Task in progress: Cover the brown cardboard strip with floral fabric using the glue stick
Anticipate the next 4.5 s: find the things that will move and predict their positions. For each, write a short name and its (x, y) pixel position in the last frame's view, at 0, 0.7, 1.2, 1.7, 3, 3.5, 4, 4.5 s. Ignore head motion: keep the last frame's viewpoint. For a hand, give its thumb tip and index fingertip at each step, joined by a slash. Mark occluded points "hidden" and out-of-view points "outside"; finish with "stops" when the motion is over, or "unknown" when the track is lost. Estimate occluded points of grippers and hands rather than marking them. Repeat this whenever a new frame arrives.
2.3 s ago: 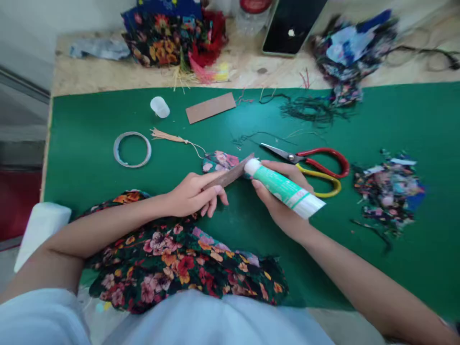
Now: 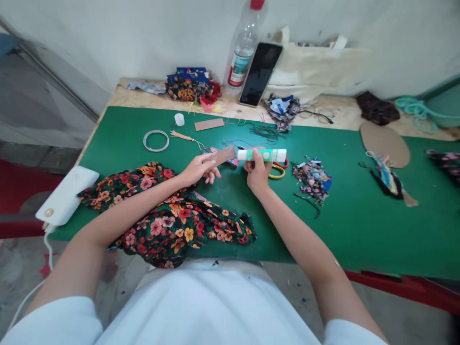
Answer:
green and white glue stick: (262, 155) (248, 159) (249, 158) (246, 161) (246, 163) (234, 170) (241, 164) (236, 168)
left hand: (222, 161)/(223, 157) (221, 160)/(222, 156) (220, 169)/(222, 160) (217, 170)/(223, 155) (218, 169)/(223, 157) (217, 174)/(222, 161) stops
right hand: (254, 145)/(251, 154) (234, 154)/(237, 153) (230, 156)/(238, 153) (228, 160)/(237, 156) (229, 161)/(234, 154) (217, 172)/(221, 163) (223, 165)/(229, 155) (219, 170)/(223, 160)

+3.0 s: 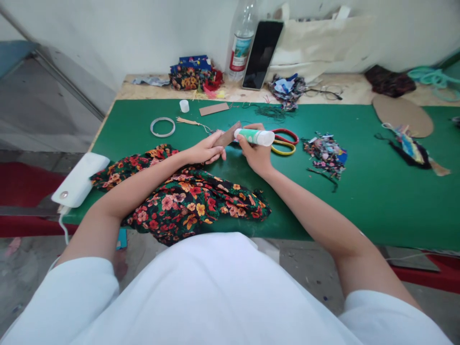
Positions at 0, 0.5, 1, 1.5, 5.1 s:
green and white glue stick: (254, 137) (243, 145) (249, 138) (245, 143) (265, 134)
right hand: (237, 134)/(242, 131) (226, 146)/(229, 141) (232, 138)/(236, 133) (228, 145)/(231, 138) (250, 133)/(246, 125)

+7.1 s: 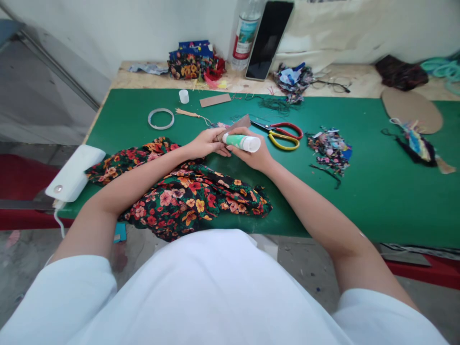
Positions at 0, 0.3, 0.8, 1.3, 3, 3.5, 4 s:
brown cardboard strip: (234, 128) (233, 126) (232, 126) (231, 122) (226, 115) stops
green and white glue stick: (241, 142) (245, 137) (244, 137) (257, 130) (244, 134) stops
left hand: (229, 149)/(232, 138) (227, 145)/(231, 131) (224, 145)/(231, 131) (223, 140)/(227, 129) (221, 133)/(220, 125) stops
right hand: (225, 148)/(225, 138) (228, 139)/(232, 132) (228, 141)/(231, 134) (242, 134)/(241, 120) unknown

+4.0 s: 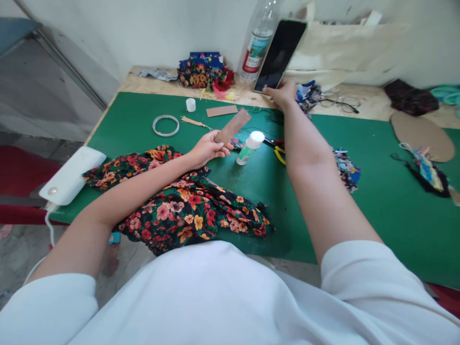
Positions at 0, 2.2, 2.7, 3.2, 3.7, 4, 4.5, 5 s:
green and white glue stick: (249, 148) (249, 148) (249, 148) (249, 148) (249, 148) (249, 148) (248, 146) (272, 141)

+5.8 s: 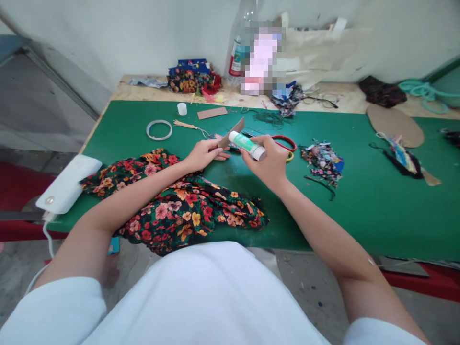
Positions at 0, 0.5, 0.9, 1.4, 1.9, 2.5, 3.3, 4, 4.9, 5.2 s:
green and white glue stick: (247, 146) (247, 147) (246, 149) (238, 155) (234, 158) (235, 157) (251, 146) (236, 159) (254, 144) (262, 138)
left hand: (223, 151)/(229, 147) (221, 151)/(222, 157) (221, 152)/(222, 158) (218, 157)/(226, 154) (218, 160)/(227, 153) (221, 145)/(224, 151) (227, 148)/(228, 155) (221, 146)/(224, 154) (225, 146)/(231, 147) (222, 145)/(227, 153)
right hand: (241, 149)/(248, 143) (240, 149)/(245, 145) (240, 152)/(244, 147) (233, 159)/(234, 152) (231, 161)/(233, 158) (232, 160)/(235, 157) (245, 148)/(248, 143) (231, 162)/(234, 158) (249, 147)/(254, 141) (256, 141)/(262, 137)

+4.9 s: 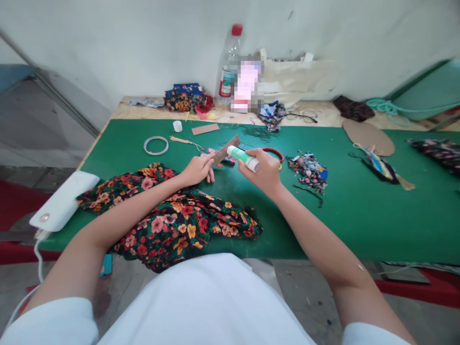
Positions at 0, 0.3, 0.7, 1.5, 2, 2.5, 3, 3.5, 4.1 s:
green and white glue stick: (243, 158) (249, 153) (251, 153) (231, 167) (236, 162) (252, 152) (272, 136) (303, 126) (294, 136)
left hand: (217, 160)/(223, 160) (215, 159)/(219, 166) (214, 159)/(216, 168) (212, 163)/(217, 168) (213, 162)/(217, 169) (214, 161)/(219, 169) (212, 158)/(220, 159) (215, 157)/(219, 159) (218, 153)/(220, 155)
right hand: (238, 160)/(243, 155) (244, 155)/(250, 151) (246, 155)/(252, 151) (228, 169)/(230, 165) (232, 165)/(234, 160) (246, 154)/(252, 149) (294, 125)/(280, 141) (281, 137)/(294, 132) (278, 149)/(289, 139)

